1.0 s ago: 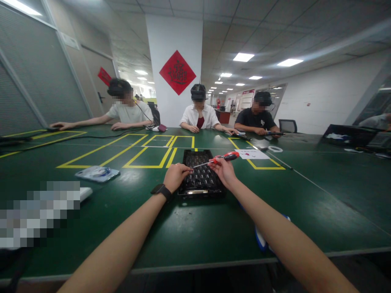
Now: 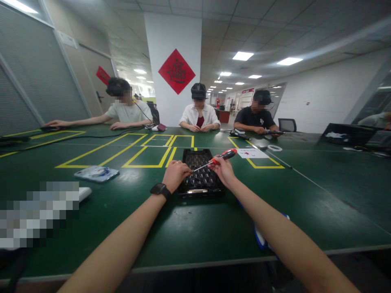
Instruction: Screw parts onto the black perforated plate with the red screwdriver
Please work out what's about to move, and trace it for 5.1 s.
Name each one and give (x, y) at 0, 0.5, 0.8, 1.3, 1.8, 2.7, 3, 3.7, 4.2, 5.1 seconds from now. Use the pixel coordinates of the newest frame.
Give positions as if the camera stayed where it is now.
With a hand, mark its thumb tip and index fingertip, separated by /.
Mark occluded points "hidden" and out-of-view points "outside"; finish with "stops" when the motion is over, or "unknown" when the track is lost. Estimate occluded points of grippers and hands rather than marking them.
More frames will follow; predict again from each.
red and black screwdriver: (220, 158) (217, 158) (221, 158) (221, 158) (220, 157) (221, 157) (219, 157) (213, 156) (219, 153) (209, 159)
left hand: (192, 174)/(193, 174) (195, 175)/(195, 177) (191, 173)/(193, 172) (193, 175)/(194, 172) (193, 174)/(193, 173) (193, 174)/(192, 174) (191, 175)/(191, 175) (190, 174)/(191, 174) (184, 165)/(190, 164) (188, 163)/(185, 182)
right hand: (216, 158)/(217, 158) (212, 161)/(213, 159) (218, 158)/(219, 157) (218, 157)/(218, 157) (218, 157)/(218, 156) (218, 157)/(218, 157) (213, 158)/(213, 156) (207, 161)/(203, 157) (214, 155)/(211, 156) (205, 161)/(203, 163)

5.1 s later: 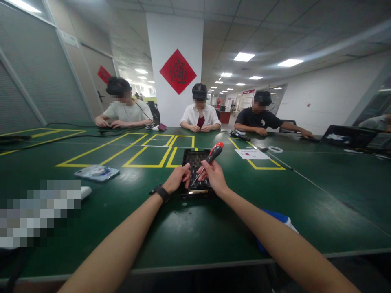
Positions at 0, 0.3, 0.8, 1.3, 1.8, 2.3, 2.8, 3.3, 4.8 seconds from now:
left hand: (188, 164)/(185, 182) (187, 164)/(184, 182) (187, 163)/(184, 181) (191, 167)/(188, 185) (191, 166)/(190, 179) (198, 182)/(195, 183) (197, 179)/(194, 182) stops

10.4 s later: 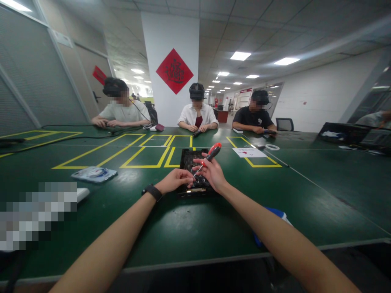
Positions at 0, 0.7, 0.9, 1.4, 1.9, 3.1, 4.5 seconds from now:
red and black screwdriver: (208, 158) (209, 158) (213, 156) (213, 161) (218, 159) (214, 158) (211, 155)
left hand: (194, 180)/(195, 181) (190, 171)/(193, 171) (184, 168)/(185, 168) (184, 170)/(185, 170) (188, 173)/(188, 169) (188, 175)/(191, 171) (190, 177)/(192, 172)
right hand: (205, 160)/(205, 155) (209, 157)/(209, 156) (213, 156)/(213, 155) (209, 162)/(210, 159) (218, 156)/(218, 159) (213, 158)/(211, 158) (205, 159)/(204, 157)

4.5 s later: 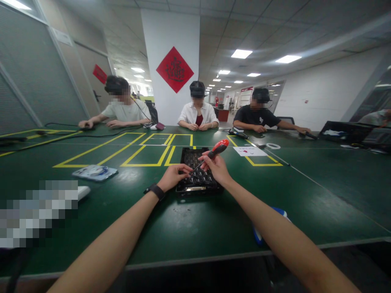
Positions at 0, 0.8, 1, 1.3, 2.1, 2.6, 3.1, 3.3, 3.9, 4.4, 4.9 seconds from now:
left hand: (191, 176)/(193, 171) (195, 170)/(198, 178) (195, 170)/(198, 180) (195, 171)/(199, 182) (201, 175)/(200, 177) (204, 176)/(205, 178) (204, 177)/(205, 178) (205, 178)/(202, 178) (204, 179)/(203, 181) stops
right hand: (206, 157)/(204, 155) (208, 157)/(208, 164) (207, 158)/(207, 164) (205, 159)/(206, 165) (207, 157)/(208, 165) (209, 157)/(206, 154) (211, 157)/(207, 153) (210, 157)/(207, 154) (209, 157)/(205, 154) stops

